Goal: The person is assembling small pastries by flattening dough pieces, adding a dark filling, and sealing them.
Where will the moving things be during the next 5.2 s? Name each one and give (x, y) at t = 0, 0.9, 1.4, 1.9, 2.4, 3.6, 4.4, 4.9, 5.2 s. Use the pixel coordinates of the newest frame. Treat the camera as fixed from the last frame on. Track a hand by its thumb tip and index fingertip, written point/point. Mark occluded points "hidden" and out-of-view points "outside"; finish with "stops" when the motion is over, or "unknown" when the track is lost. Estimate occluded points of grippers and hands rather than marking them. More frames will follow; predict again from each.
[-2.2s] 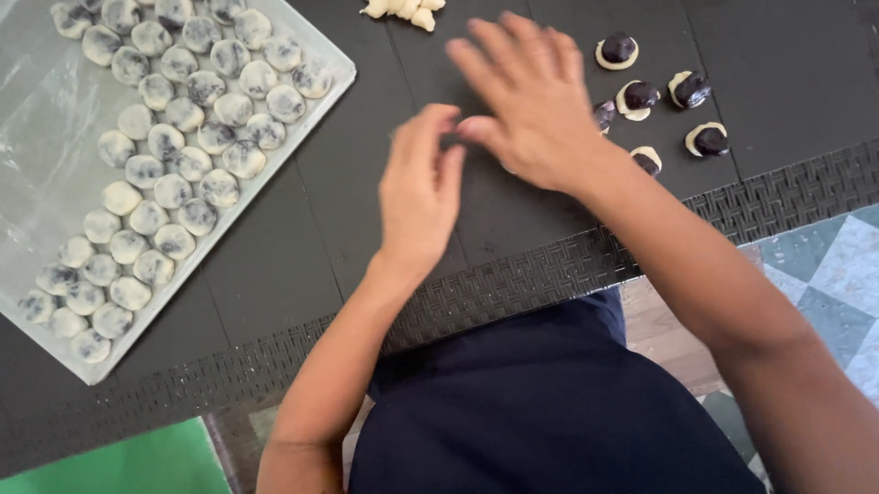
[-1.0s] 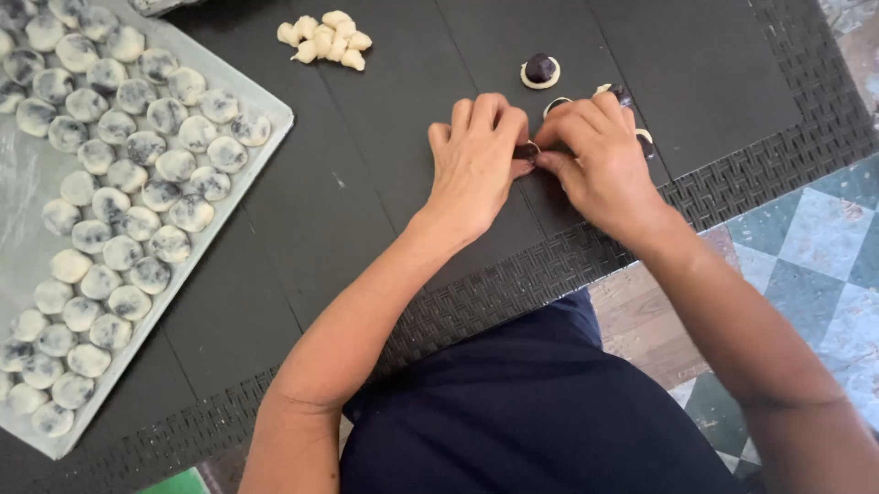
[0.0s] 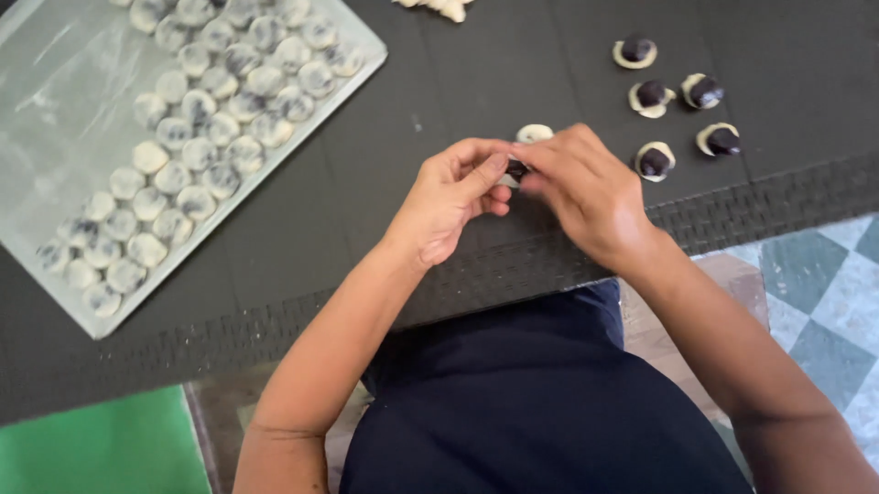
small filled pastry: (512, 172) (452, 200) (451, 197) hidden hidden hidden (471, 190) stops
small filled pastry: (635, 52) (635, 52) (635, 52) (635, 52) (647, 39) (666, 93) (624, 152) (602, 183) hidden
left hand: (507, 158)/(515, 149) (454, 211)/(445, 187) (443, 209)/(434, 188) (389, 178)/(378, 140) (637, 42)/(649, 20) (684, 77)/(673, 75) (605, 183)/(641, 140) (594, 187)/(602, 175) (550, 142)/(563, 92)
right hand: (519, 175)/(513, 154) (467, 210)/(471, 198) (464, 196)/(463, 189) (397, 183)/(389, 108) (671, 19)/(666, 14) (660, 90)/(677, 86) (599, 186)/(608, 192) (605, 181)/(610, 175) (547, 145)/(567, 65)

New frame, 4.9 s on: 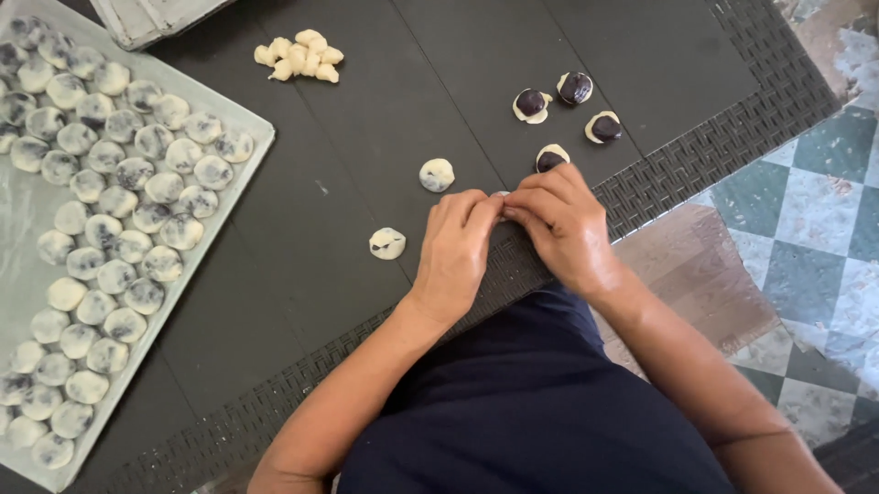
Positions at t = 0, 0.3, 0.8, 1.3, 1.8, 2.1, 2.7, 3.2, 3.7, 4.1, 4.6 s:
small filled pastry: (552, 159) (552, 159) (561, 166) (559, 172) (555, 166) (554, 170) (553, 177) (553, 179) (554, 180) (545, 175) (550, 173)
left hand: (496, 214)/(500, 202) (434, 193)/(428, 147) (561, 170)/(560, 157) (564, 172)/(563, 159) (572, 159)/(566, 167) (567, 144)/(574, 141) (550, 157)/(560, 107) (554, 168)/(574, 123) (538, 175)/(561, 135) (543, 174)/(536, 166) (545, 181)/(548, 157)
right hand: (503, 207)/(506, 201) (440, 189)/(435, 112) (594, 137)/(570, 139) (578, 180)/(582, 148) (579, 174)/(600, 132) (599, 153)/(594, 132) (552, 182)/(563, 149) (564, 173)/(567, 167) (566, 168)/(566, 170) (543, 189)/(562, 182) (564, 178)/(566, 164)

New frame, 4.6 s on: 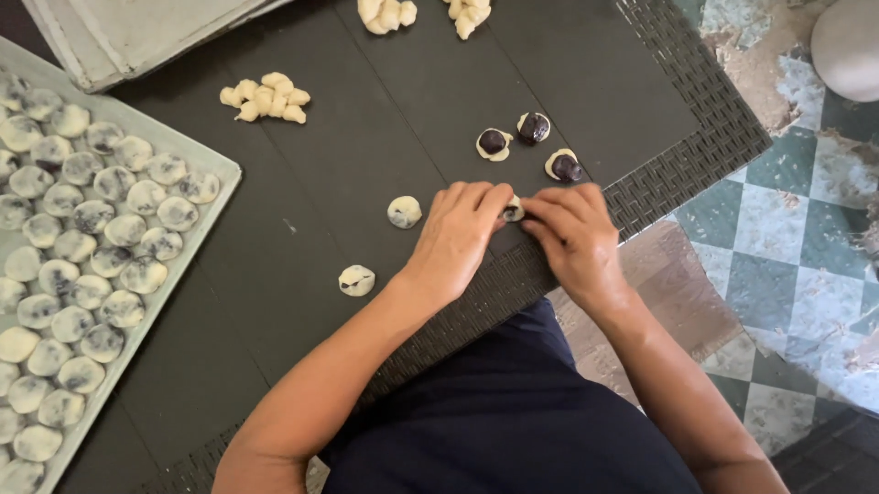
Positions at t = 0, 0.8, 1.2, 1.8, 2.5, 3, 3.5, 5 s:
small filled pastry: (493, 144) (494, 147) (497, 144) (464, 129) (455, 141) (438, 142) (439, 135) hidden
left hand: (506, 220)/(508, 198) (484, 142)/(487, 121) (499, 161)/(496, 101) (480, 142)/(477, 143) (458, 124)/(465, 130) (429, 154)/(425, 115) (436, 142)/(431, 126) (373, 114)/(368, 103)
right hand: (523, 219)/(524, 205) (510, 121)/(505, 96) (503, 139)/(501, 151) (481, 148)/(482, 111) (456, 145)/(464, 137) (446, 153)/(441, 124) (447, 139)/(450, 132) (379, 88)/(370, 26)

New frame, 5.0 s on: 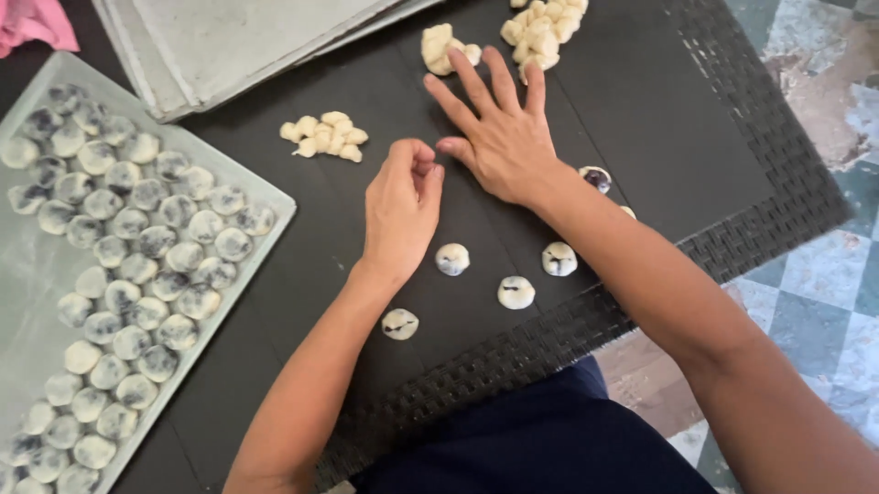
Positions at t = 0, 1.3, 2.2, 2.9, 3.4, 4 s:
small filled pastry: (595, 180) (593, 179) (409, 226) (391, 220) (391, 226) hidden
left hand: (434, 170)/(431, 159) (597, 200)/(586, 182) (407, 207)/(418, 207) (384, 230)/(377, 222) (376, 241)/(368, 221) (306, 241)/(284, 203)
right hand: (441, 141)/(437, 79) (601, 194)/(606, 181) (397, 232)/(399, 227) (395, 239)/(404, 228) (395, 236)/(405, 215) (303, 218)/(284, 143)

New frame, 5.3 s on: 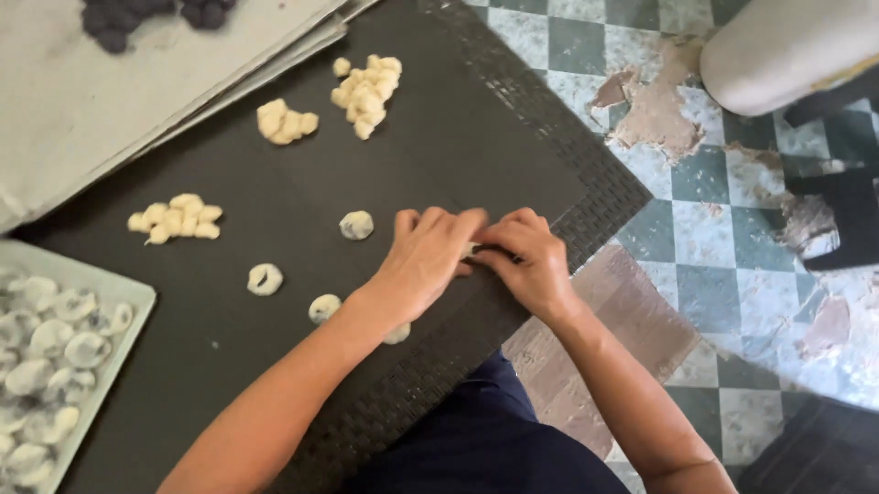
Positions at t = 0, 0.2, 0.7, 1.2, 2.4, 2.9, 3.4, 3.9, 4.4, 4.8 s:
small filled pastry: (356, 225) (356, 225) (356, 225) (356, 225) (356, 225) (356, 225) (204, 293) (35, 369) outside outside
small filled pastry: (471, 251) (462, 231) (487, 235) (471, 236) (461, 240) (455, 244) (447, 257) (82, 418) outside outside
left hand: (471, 271)/(469, 239) (472, 245)/(457, 236) (478, 220)/(486, 214) (458, 234)/(473, 199) (457, 249)/(449, 237) (411, 235)/(418, 199) (346, 233)/(348, 231) (53, 388)/(66, 374) outside outside
right hand: (471, 257)/(472, 242) (473, 246)/(471, 222) (494, 239)/(483, 236) (468, 244)/(477, 228) (469, 245)/(475, 243) (420, 203)/(421, 152) (466, 242)/(456, 223) (141, 376)/(125, 362) outside outside

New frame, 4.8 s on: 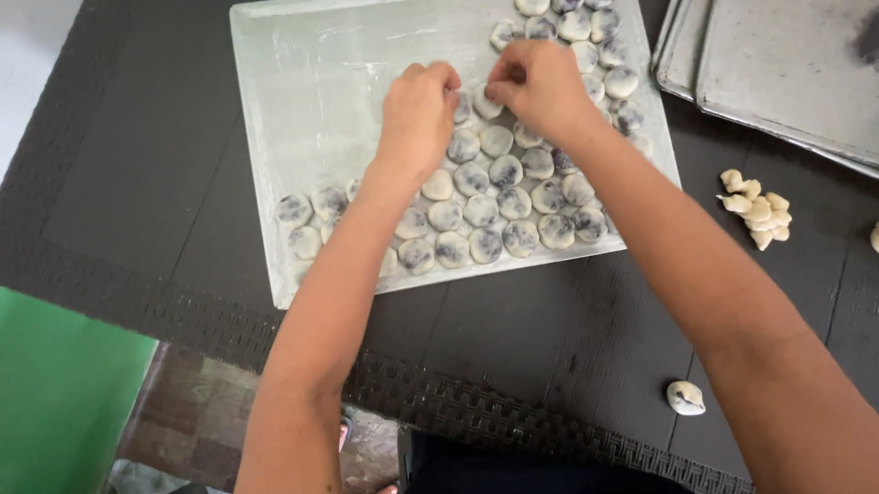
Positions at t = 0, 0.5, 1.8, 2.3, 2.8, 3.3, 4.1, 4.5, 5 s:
small filled pastry: (775, 384) (775, 384) (775, 384) (771, 383) (585, 172) (485, 66) hidden hidden hidden
small filled pastry: (764, 312) (764, 312) (764, 312) (768, 319) (606, 188) (450, 61) (456, 70) hidden hidden
left hand: (450, 91)/(453, 88) (468, 119)/(462, 95) (516, 126)/(538, 85) (773, 306)/(782, 308) (541, 119)/(549, 99) (444, 51)/(439, 42) (456, 67)/(455, 47) (549, 122)/(557, 71) (729, 409)/(742, 389)
right hand: (491, 92)/(497, 88) (484, 132)/(489, 78) (454, 167)/(484, 104) (790, 393)/(803, 369) (599, 175)/(606, 157) (477, 60)/(477, 47) (448, 115)/(475, 50) (482, 153)/(509, 89) (851, 472)/(858, 441)

